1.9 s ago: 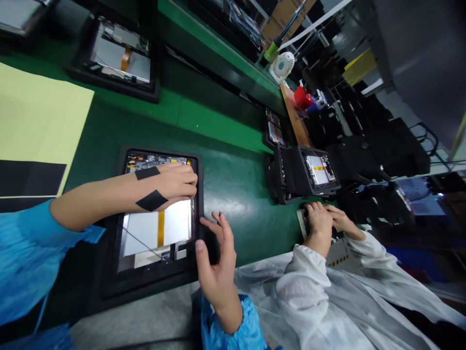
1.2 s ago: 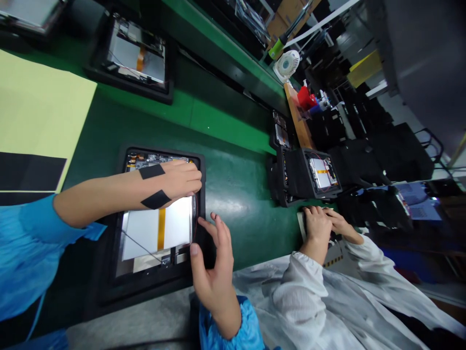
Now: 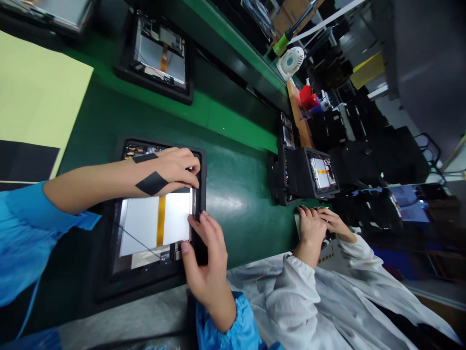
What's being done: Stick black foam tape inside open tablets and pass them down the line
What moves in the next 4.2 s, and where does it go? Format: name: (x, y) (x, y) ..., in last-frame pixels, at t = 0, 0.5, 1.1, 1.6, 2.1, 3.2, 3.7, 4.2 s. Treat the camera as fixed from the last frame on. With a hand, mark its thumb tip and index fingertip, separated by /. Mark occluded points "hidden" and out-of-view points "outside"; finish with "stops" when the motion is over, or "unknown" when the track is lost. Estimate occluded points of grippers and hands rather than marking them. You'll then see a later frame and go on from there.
small black foam tape strip: hidden hidden (212, 210) (192, 204) stops
black foam tape piece: (145, 157) (160, 183) (153, 168) (145, 166) (147, 174) hidden hidden (116, 182)
left hand: (192, 181)/(198, 192) (194, 212)/(189, 226) (191, 192)/(188, 206) (190, 201)/(188, 203) (192, 207)/(191, 201) unknown
right hand: (188, 246)/(198, 216) (185, 254)/(194, 223) (214, 221)/(207, 212) (205, 206)/(188, 204) (205, 204)/(186, 201) (183, 239)/(187, 217) (194, 262)/(189, 242) (201, 227)/(199, 212)

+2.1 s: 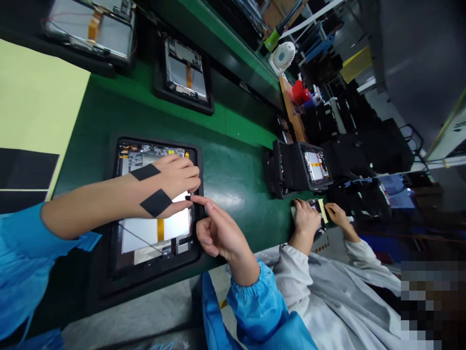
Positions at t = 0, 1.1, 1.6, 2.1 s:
black foam tape piece: (145, 172) hidden hidden (115, 182)
right hand: (205, 199)/(186, 198) (185, 235)/(187, 213) (197, 256)/(191, 237) (202, 222)/(199, 208)

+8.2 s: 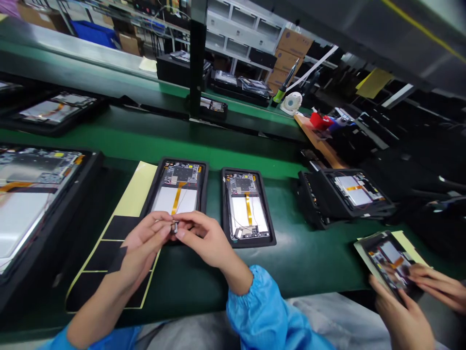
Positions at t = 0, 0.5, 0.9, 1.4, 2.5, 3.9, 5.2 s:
black foam tape piece: (100, 255) (112, 247) (108, 247) (105, 248) hidden (218, 238) (204, 274)
left hand: (174, 227)/(168, 221) (170, 233)/(182, 226) (162, 232)/(177, 223) (160, 232)/(177, 222) (199, 256)/(212, 237) (254, 241)/(259, 237) (236, 259)/(246, 250)
right hand: (173, 232)/(169, 223) (198, 218)/(195, 221) (183, 225)/(181, 227) (183, 225)/(178, 221) (253, 231)/(250, 230) (275, 233)/(271, 235) (255, 245)/(255, 227)

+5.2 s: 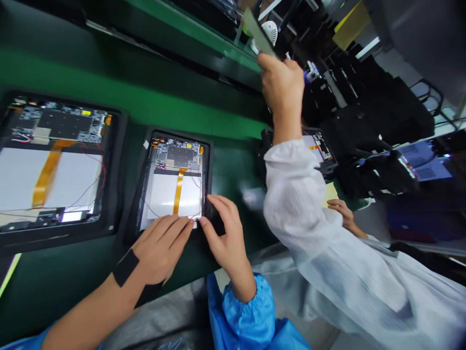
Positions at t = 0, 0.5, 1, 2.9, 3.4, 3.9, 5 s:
small black foam tape strip: hidden hidden hidden (136, 250) (213, 195) (194, 216) (198, 221)
black foam tape piece: (125, 267) (136, 232) (144, 214) hidden (127, 237) (117, 237) (136, 228)
left hand: (180, 236)/(194, 224) (187, 227)/(200, 226) (184, 225)/(201, 223) unknown
right hand: (203, 218)/(204, 197) (200, 199)/(196, 196) (203, 189)/(199, 188) (128, 238)/(133, 246) (228, 216)/(219, 196) (215, 236)/(201, 218) (226, 229)/(202, 220)

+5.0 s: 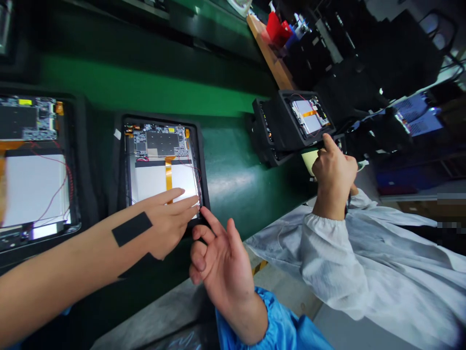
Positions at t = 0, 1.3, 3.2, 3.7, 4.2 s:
black foam tape piece: (132, 228) hidden (121, 205) (136, 264) hidden
right hand: (228, 214)/(201, 209) (188, 238)/(196, 208) (195, 232)/(190, 211) (120, 261)/(118, 268) (195, 195)/(200, 201)

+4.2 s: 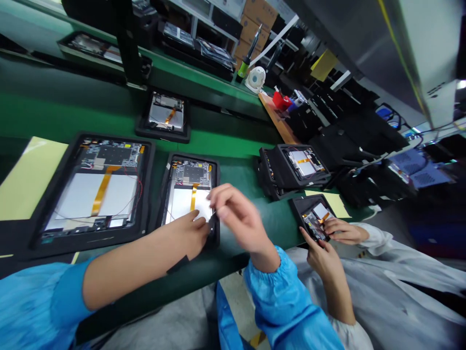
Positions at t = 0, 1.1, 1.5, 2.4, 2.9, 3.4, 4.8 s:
black foam tape piece: hidden (249, 192) (226, 204) (218, 211) (219, 210) (212, 195) hidden
left hand: (206, 236)/(208, 234) (205, 213)/(220, 218) (215, 199)/(218, 202) (208, 205)/(218, 207) (209, 186)/(217, 190) (206, 188)/(217, 188) (210, 192)/(223, 181)
right hand: (219, 205)/(219, 211) (242, 208)/(250, 194) (218, 227)/(226, 205) (209, 246)/(218, 215) (212, 236)/(217, 212) (218, 197)/(214, 199) (216, 209)/(216, 204)

